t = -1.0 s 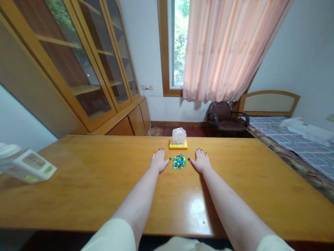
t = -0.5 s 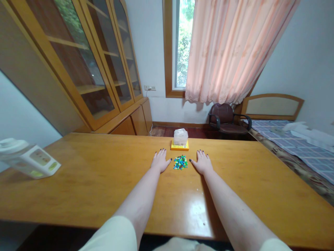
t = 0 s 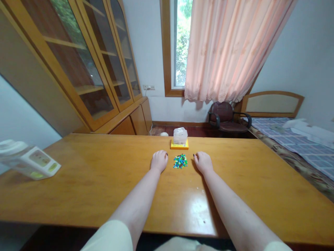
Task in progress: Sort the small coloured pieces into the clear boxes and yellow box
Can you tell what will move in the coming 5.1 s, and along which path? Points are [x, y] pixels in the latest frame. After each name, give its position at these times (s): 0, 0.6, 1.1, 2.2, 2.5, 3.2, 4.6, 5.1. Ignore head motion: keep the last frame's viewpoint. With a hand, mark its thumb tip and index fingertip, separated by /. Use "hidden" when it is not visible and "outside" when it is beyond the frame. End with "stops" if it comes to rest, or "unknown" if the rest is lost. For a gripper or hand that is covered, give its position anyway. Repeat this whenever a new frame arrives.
yellow cardboard box: [180, 146] [180, 146] [180, 146] [180, 146] [180, 146] [180, 146] [192, 146] [193, 143]
left hand: [167, 156]/[167, 155] [171, 161]/[175, 158] [172, 162]/[176, 159] [171, 163]/[175, 160] [170, 161]/[173, 158] [176, 166]/[179, 158] unknown
right hand: [194, 156]/[195, 156] [192, 159]/[193, 157] [192, 159]/[193, 157] [192, 159]/[193, 158] [192, 159]/[193, 158] [193, 157]/[193, 155] [194, 152]/[194, 148] [195, 152]/[195, 149]

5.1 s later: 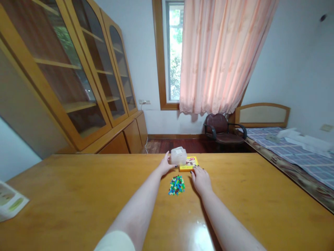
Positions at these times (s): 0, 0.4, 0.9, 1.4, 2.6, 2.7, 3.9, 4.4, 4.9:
yellow cardboard box: [189, 164] [192, 163] [192, 163] [192, 163] [192, 163] [192, 163] [193, 164] [195, 160] [195, 161]
clear plastic box: hidden hidden hidden [160, 161] [143, 171] [144, 170] [147, 169] [151, 163] [151, 162]
small clear plastic box: [178, 151] [169, 156] [172, 157] [159, 159] [142, 168] [144, 167] [131, 169] [137, 163] [138, 163]
left hand: [177, 166]/[169, 151] [170, 172]/[164, 154] [171, 169]/[163, 153] [157, 170]/[153, 156] [141, 177]/[140, 162] [143, 176]/[142, 161] [146, 180]/[144, 168] [152, 172]/[149, 162] [162, 179]/[164, 166]

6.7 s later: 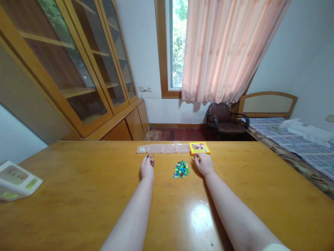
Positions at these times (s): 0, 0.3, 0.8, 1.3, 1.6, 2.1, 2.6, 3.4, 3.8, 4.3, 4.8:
left hand: [151, 157]/[153, 156] [168, 159]/[169, 157] [184, 176]/[183, 163] [180, 171]/[178, 162] [180, 172]/[179, 162] [181, 173]/[178, 162] [181, 171]/[179, 164] [176, 167]/[175, 161] [176, 167]/[174, 161] [176, 167]/[175, 161] [178, 169]/[177, 161]
right hand: [195, 157]/[195, 156] [188, 161]/[188, 162] [187, 161]/[185, 160] [188, 163]/[184, 162] [186, 163]/[183, 162] [187, 164]/[184, 164] [191, 160]/[189, 161] [187, 162]/[183, 159] [186, 164]/[181, 163] [186, 162]/[183, 159] [186, 164]/[182, 159]

